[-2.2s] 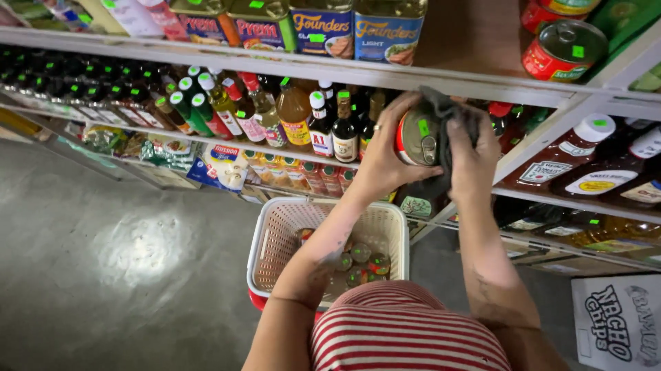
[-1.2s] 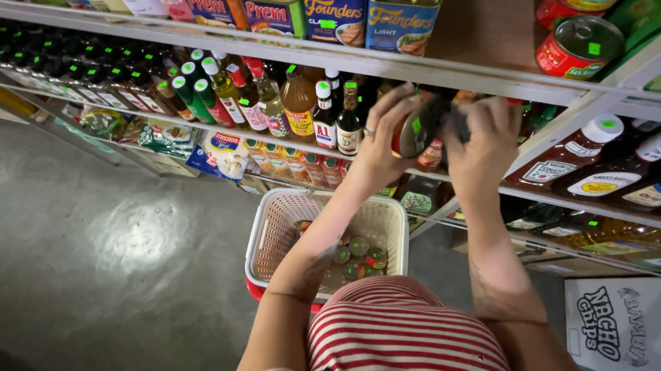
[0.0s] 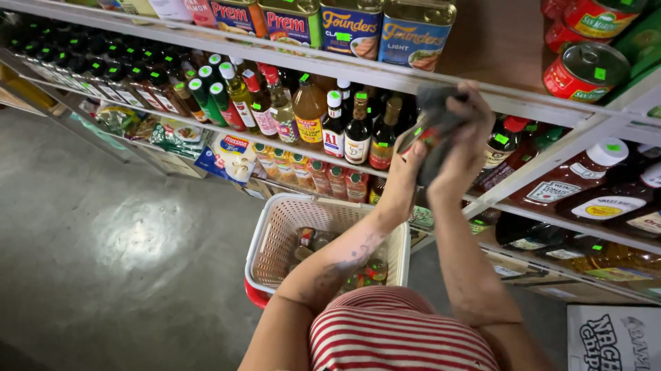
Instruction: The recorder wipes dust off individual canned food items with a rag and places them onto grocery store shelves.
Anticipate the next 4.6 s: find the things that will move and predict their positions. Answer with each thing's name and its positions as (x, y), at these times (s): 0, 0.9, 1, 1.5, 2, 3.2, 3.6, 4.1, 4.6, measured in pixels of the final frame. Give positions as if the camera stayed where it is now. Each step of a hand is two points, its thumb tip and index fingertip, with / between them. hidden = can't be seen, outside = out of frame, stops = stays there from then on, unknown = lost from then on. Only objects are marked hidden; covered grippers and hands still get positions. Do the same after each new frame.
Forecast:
dark gray rag: (438, 118) (416, 115) (437, 113) (431, 167) (452, 163) (474, 119) (482, 106) (459, 110) (467, 106)
red San Marcos can: (423, 134) (413, 146) (409, 135) (413, 121) (437, 129) (436, 141) (449, 122) (445, 139) (446, 136)
left hand: (429, 147)/(422, 129) (436, 177)/(404, 115) (436, 163)/(396, 104) (438, 161)/(391, 103) (454, 167)/(418, 99) (453, 180)/(410, 105) (462, 169)/(421, 95) (465, 164)/(447, 97) (467, 167)/(452, 100)
right hand: (461, 128)/(460, 104) (418, 124)/(415, 109) (444, 115)/(447, 100) (461, 118)/(439, 107) (480, 112)/(465, 108) (494, 108)/(464, 95) (488, 106)/(467, 97) (456, 119)/(470, 112) (464, 124)/(471, 122)

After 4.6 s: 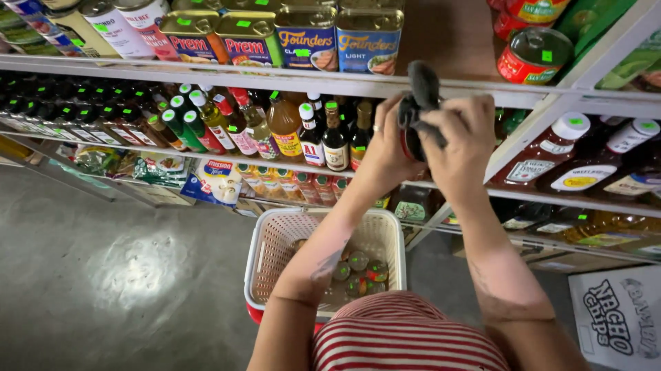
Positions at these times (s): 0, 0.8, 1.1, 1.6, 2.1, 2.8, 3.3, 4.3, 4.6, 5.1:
dark gray rag: (423, 103) (525, 101) (561, 81) (525, 109) (517, 101) (509, 96) (505, 103) (516, 100) (509, 98) (547, 81)
red San Marcos can: (410, 134) (479, 106) (515, 45) (544, 12) (548, 22) (549, 16) (548, 25) (553, 28) (554, 28) (536, 34)
left hand: (435, 161)/(409, 100) (497, 148)/(449, 83) (530, 85)/(490, 26) (565, 35)/(520, 1) (553, 29)/outside (557, 18)/outside outside (533, 0)/(527, 8) outside/(525, 10) outside
right hand: (425, 120)/(430, 118) (529, 112)/(508, 92) (557, 105)/(572, 81) (524, 113)/(569, 37) (518, 104)/(559, 54) (512, 104)/(533, 64) (510, 110)/(536, 70) (519, 104)/(557, 60) (518, 101)/(531, 79) (552, 89)/(557, 52)

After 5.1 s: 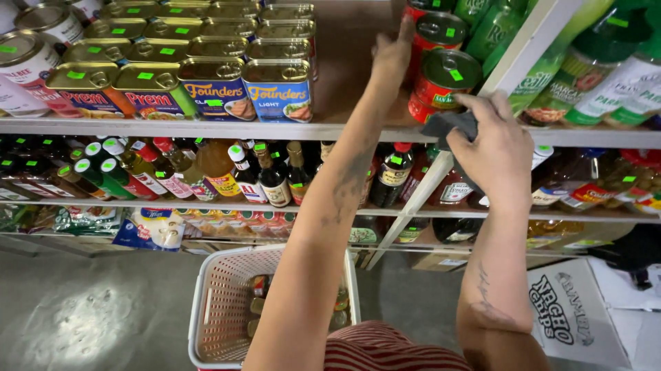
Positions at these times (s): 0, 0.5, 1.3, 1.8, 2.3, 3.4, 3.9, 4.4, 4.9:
dark gray rag: (449, 126) (437, 122) (404, 103) (373, 162) (310, 246) (307, 257) (266, 178) (311, 164) (294, 190)
red San Marcos can: hidden hidden hidden hidden hidden (289, 245) (252, 200) (282, 181) (278, 172)
left hand: (410, 19)/(393, 37) (422, 32)/(423, 23) outside (379, 62)/(391, 38) (265, 222)/(264, 222) (299, 248)/(290, 244) (217, 194)/(238, 171) (248, 176)/(262, 145) (245, 169)/(255, 138)
right hand: (454, 134)/(454, 99) (447, 127)/(446, 72) (408, 110)/(413, 62) (382, 166)/(374, 139) (295, 242)/(300, 233) (302, 243)/(307, 235) (266, 184)/(269, 171) (313, 177)/(319, 171) (293, 185)/(303, 187)

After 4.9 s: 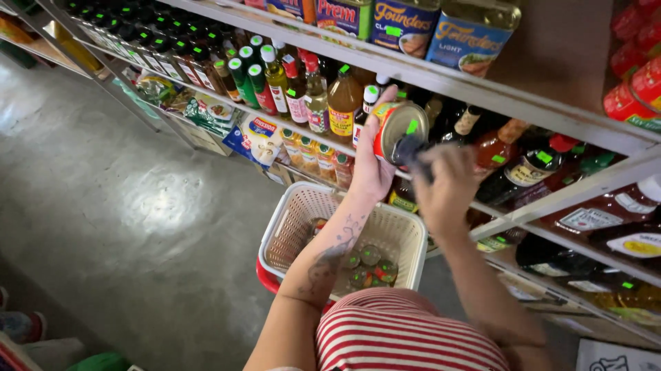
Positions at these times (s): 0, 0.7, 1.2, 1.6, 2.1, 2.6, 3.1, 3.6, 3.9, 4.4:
dark gray rag: (412, 155) (451, 118) (467, 140) (441, 101) (452, 131) (425, 126) (482, 114) (439, 117) (467, 143) (478, 113)
red San Marcos can: (400, 133) (417, 143) (431, 133) (412, 128) (424, 143) (407, 124) (437, 129) (419, 140) (435, 135) (446, 141)
left hand: (373, 118)/(391, 92) (376, 126)/(396, 109) (452, 181)/(428, 99) (410, 128)/(421, 119) (444, 179)/(399, 88) (418, 144)/(386, 84) (451, 159)/(395, 79) (422, 133)/(415, 120) (456, 172)/(404, 95) (461, 190)/(436, 116)
right hand: (413, 150)/(422, 156) (466, 119)/(456, 103) (469, 134)/(462, 117) (427, 127)/(451, 97) (444, 116)/(452, 98) (407, 160)/(407, 153) (487, 133)/(497, 103) (451, 138)/(458, 109) (467, 119)/(464, 107) (486, 125)/(477, 119)

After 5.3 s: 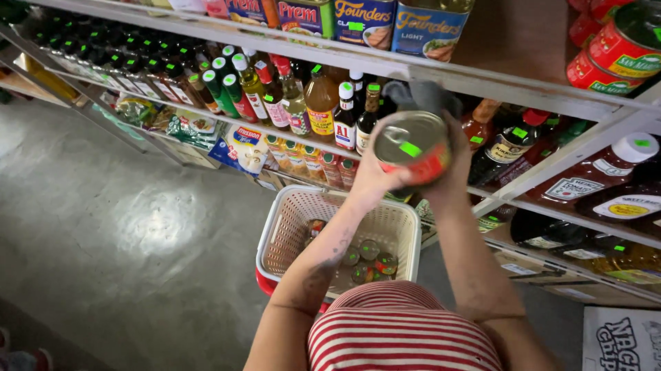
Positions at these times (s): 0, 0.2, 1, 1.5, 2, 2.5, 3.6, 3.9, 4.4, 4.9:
dark gray rag: (426, 98) (445, 139) (511, 129) (476, 136) (494, 146) (489, 169) (539, 139) (535, 135) (565, 129) (513, 141)
red San Marcos can: (412, 147) (413, 131) (470, 145) (460, 156) (468, 161) (481, 145) (496, 152) (495, 149) (493, 149) (482, 142)
left hand: (420, 177)/(399, 112) (429, 169)/(405, 98) (474, 180)/(456, 96) (471, 190)/(438, 88) (477, 194)/(459, 94) (480, 181)/(462, 88) (496, 146)/(490, 139) (498, 134)/(505, 142) (504, 178)/(485, 121) (489, 168)/(455, 92)
right hand: (436, 129)/(443, 118) (459, 134)/(448, 122) (519, 131)/(510, 125) (479, 153)/(474, 133) (498, 155)/(494, 135) (489, 168)/(502, 171) (539, 140)/(532, 124) (546, 135)/(556, 122) (563, 113)/(587, 106) (511, 135)/(514, 128)

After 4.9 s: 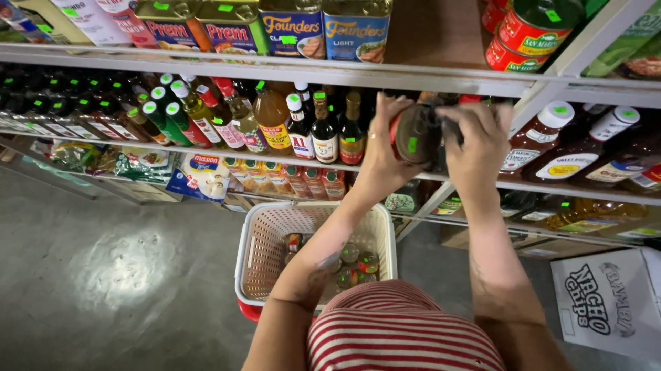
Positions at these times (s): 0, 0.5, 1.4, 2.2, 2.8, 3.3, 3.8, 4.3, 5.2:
dark gray rag: (440, 129) (418, 130) (452, 114) (440, 131) (401, 108) (407, 131) (408, 106) (403, 105) (392, 109)
red San Marcos can: (413, 135) (410, 137) (422, 134) (408, 124) (395, 143) (384, 144) (391, 134) (387, 134) (381, 130)
left hand: (426, 157)/(378, 93) (420, 159)/(401, 104) (410, 129)/(418, 124) (415, 140)/(374, 103) (400, 143)/(373, 121) (413, 171)/(345, 99) (396, 141)/(376, 118) (410, 166)/(340, 91) (404, 153)/(351, 89)
right hand: (438, 123)/(438, 117) (415, 130)/(421, 132) (456, 120)/(458, 96) (425, 135)/(427, 108) (417, 107)/(419, 92) (393, 106)/(390, 103) (428, 102)/(411, 98) (406, 100)/(399, 95) (386, 127)/(381, 112)

